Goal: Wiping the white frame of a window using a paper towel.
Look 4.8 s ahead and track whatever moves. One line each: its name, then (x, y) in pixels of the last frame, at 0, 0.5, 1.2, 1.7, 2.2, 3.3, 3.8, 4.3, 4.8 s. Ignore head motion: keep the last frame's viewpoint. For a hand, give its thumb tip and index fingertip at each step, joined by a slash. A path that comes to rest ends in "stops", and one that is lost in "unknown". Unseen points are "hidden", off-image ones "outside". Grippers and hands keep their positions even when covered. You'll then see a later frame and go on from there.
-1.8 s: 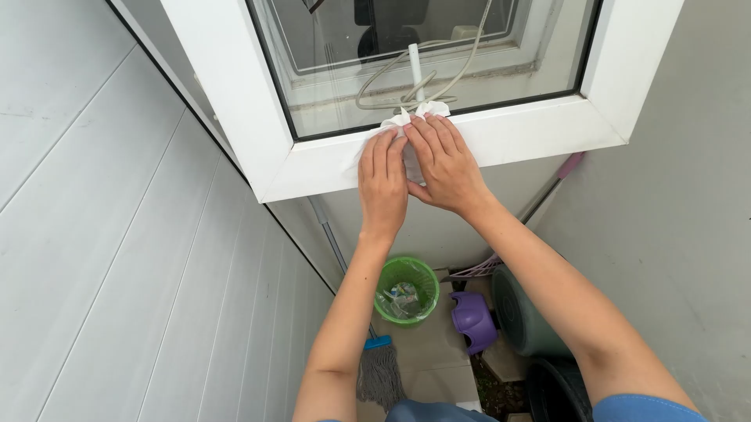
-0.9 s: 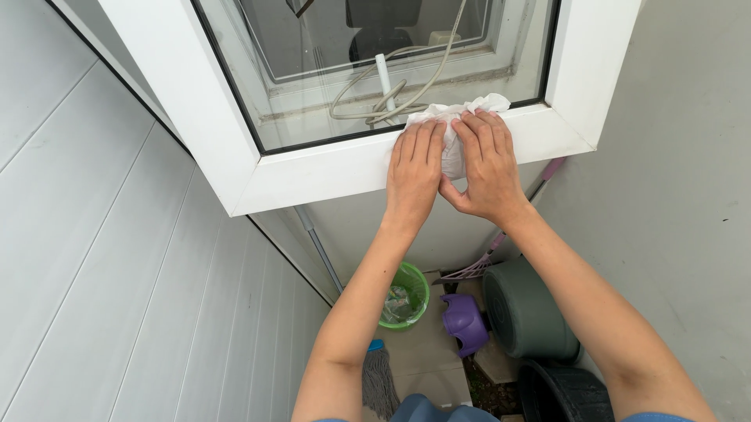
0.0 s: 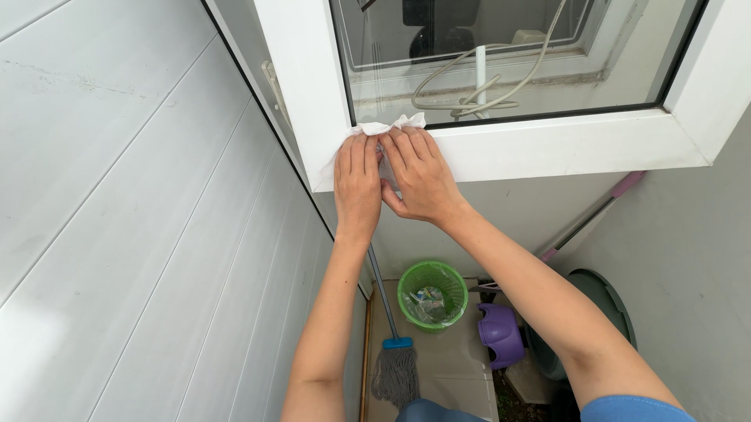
white paper towel: (385, 145) (466, 137) (592, 132) (547, 135) (445, 133) (437, 170) (605, 164) (647, 140) (630, 187)
left hand: (378, 152)/(373, 137) (458, 143)/(460, 129) (577, 131)/(587, 121) (533, 134)/(541, 120) (438, 140)/(439, 127) (439, 185)/(442, 176) (582, 185)/(604, 167) (626, 168)/(658, 147) (558, 196)/(564, 167)
right hand: (383, 180)/(381, 137) (458, 169)/(471, 128) (574, 154)/(592, 117) (531, 155)/(546, 122) (440, 164)/(448, 128) (445, 205)/(452, 172) (586, 200)/(610, 168) (658, 158)/(687, 132) (653, 187)/(655, 182)

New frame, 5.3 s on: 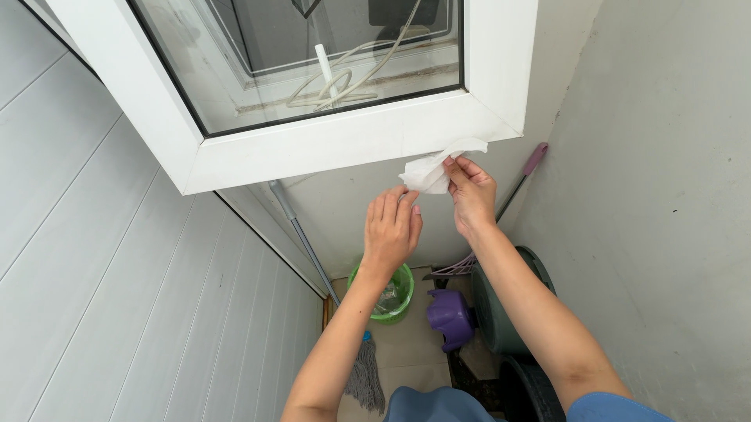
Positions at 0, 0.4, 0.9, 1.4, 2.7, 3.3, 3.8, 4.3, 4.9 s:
white paper towel: (435, 168) (488, 180) (468, 128) (468, 110) (253, 145) (188, 163) (192, 162) (277, 152) (338, 150)
left hand: (413, 207)/(415, 192) (465, 229)/(474, 203) (463, 164)/(481, 122) (468, 123)/(471, 90) (279, 162)/(246, 138) (224, 161)/(179, 161) (186, 168)/(164, 162) (303, 164)/(289, 145) (350, 159)/(347, 138)
right hand: (445, 158)/(445, 155) (489, 170)/(490, 172) (493, 142)/(483, 119) (506, 133)/(504, 101) (429, 126)/(439, 98) stops

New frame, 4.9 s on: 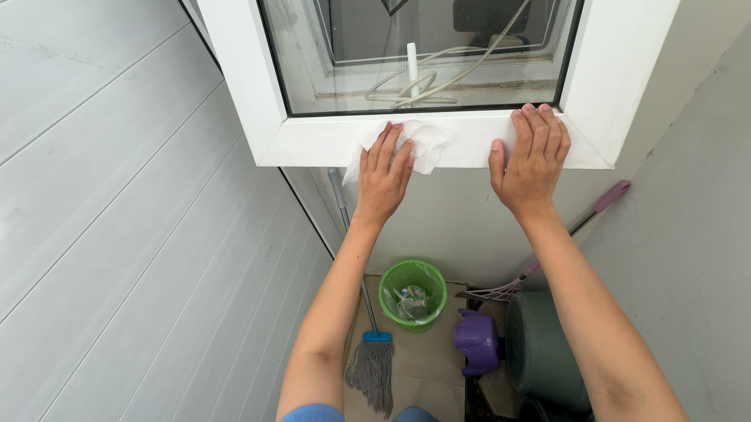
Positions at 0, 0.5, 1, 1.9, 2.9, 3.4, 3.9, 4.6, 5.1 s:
white paper towel: (401, 149) (493, 134) (529, 142) (547, 139) (580, 87) (583, 59) (611, 64) (591, 117) outside
left hand: (412, 160)/(413, 140) (504, 145)/(504, 112) (537, 145)/(560, 119) (458, 135)/(461, 120) (453, 135)/(459, 120) (451, 134)/(457, 117) (455, 136)/(457, 119) (455, 133)/(456, 117) (452, 129)/(457, 114)
right hand: (497, 142)/(514, 114) (543, 181)/(556, 148) (540, 187)/(534, 156) (523, 164)/(558, 122) (567, 98)/(586, 59) (556, 79)/(575, 34) (554, 85)/(589, 57) (532, 143)/(573, 101) (539, 42)/outside

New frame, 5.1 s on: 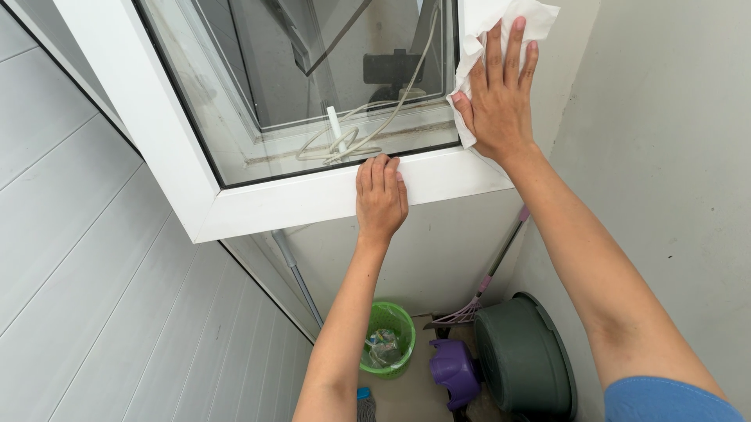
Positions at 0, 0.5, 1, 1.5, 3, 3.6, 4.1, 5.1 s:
white paper towel: (499, 56) (499, 126) (496, 144) (491, 45) (482, 55) (480, 148) (484, 143) (495, 129)
right hand: (451, 94)/(477, 55) (462, 149)/(476, 109) (464, 174)/(476, 133) (461, 69)/(472, 22) (469, 73)/(447, 26) (450, 171)/(457, 140) (452, 169)/(461, 126) (466, 143)/(492, 94)

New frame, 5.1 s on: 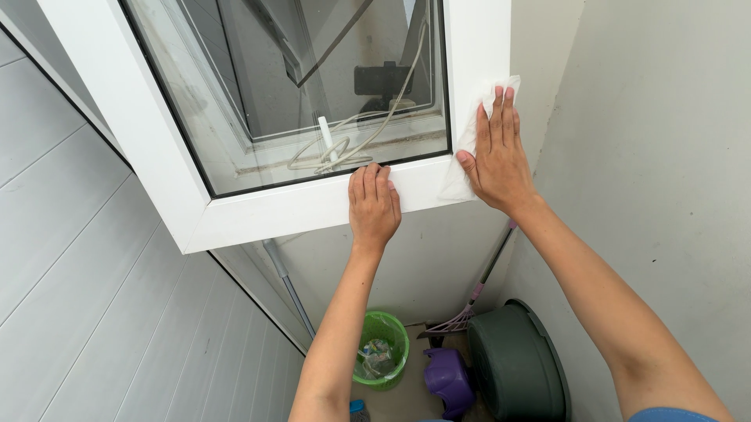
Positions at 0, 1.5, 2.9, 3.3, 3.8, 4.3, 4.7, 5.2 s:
white paper towel: (483, 138) (479, 103) (461, 162) (433, 166) (359, 177) (298, 185) (300, 189) (368, 181)
left hand: (389, 184)/(387, 169) (384, 115)/(383, 84) (390, 113)/(374, 77) (384, 119)/(375, 84) (319, 164)/(304, 127) (259, 189)/(236, 154) (261, 204)/(241, 174) (370, 223)/(359, 185)
right hand: (456, 152)/(480, 105) (446, 120)/(467, 70) (431, 198)/(441, 154) (406, 203)/(405, 164) (341, 215)/(329, 180) (271, 224)/(258, 193) (270, 232)/(266, 188) (354, 217)/(350, 179)

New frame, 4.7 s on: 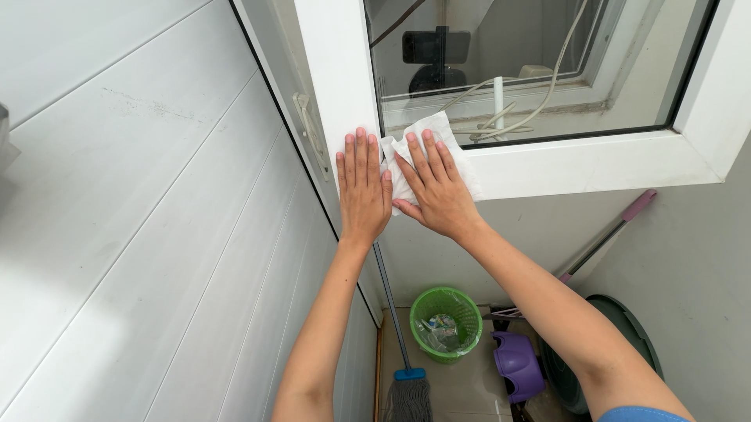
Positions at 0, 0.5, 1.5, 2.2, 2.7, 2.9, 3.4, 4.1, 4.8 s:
white paper towel: (427, 158) (507, 157) (582, 150) (422, 170) (385, 165) (373, 167) (354, 124) (352, 108) (326, 20)
left hand: (387, 171)/(372, 137) (506, 204)/(502, 161) (559, 158)/(569, 146) (395, 187)/(398, 166) (394, 191)/(370, 163) (394, 178)/(355, 153) (366, 148)/(360, 98) (368, 105)/(332, 83) (340, 38)/outside
right hand: (389, 201)/(392, 154) (477, 195)/(481, 153) (566, 179)/(578, 143) (409, 184)/(402, 162) (421, 119)/(400, 93) (437, 95)/(431, 53) (437, 99)/(432, 58) (441, 100)/(434, 60) (430, 106)/(440, 55)

